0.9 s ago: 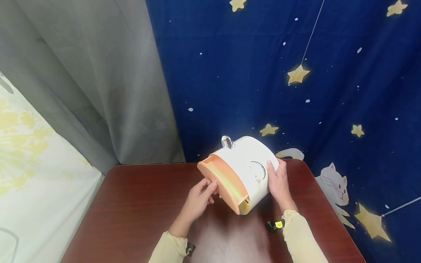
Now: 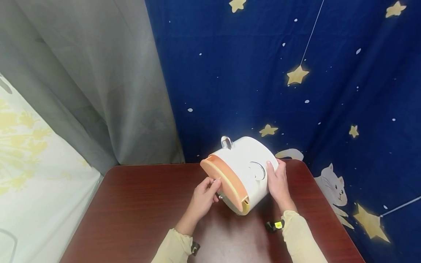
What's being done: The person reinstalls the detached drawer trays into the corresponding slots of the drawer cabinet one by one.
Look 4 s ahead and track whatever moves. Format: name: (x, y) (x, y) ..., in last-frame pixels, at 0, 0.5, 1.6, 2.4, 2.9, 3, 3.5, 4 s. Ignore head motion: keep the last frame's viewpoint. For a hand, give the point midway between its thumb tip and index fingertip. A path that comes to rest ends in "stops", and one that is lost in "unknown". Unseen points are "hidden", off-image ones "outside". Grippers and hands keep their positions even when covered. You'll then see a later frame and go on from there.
left hand: (216, 184) (218, 183) (222, 181) (225, 180) (225, 180) (225, 180) (227, 182) (227, 184)

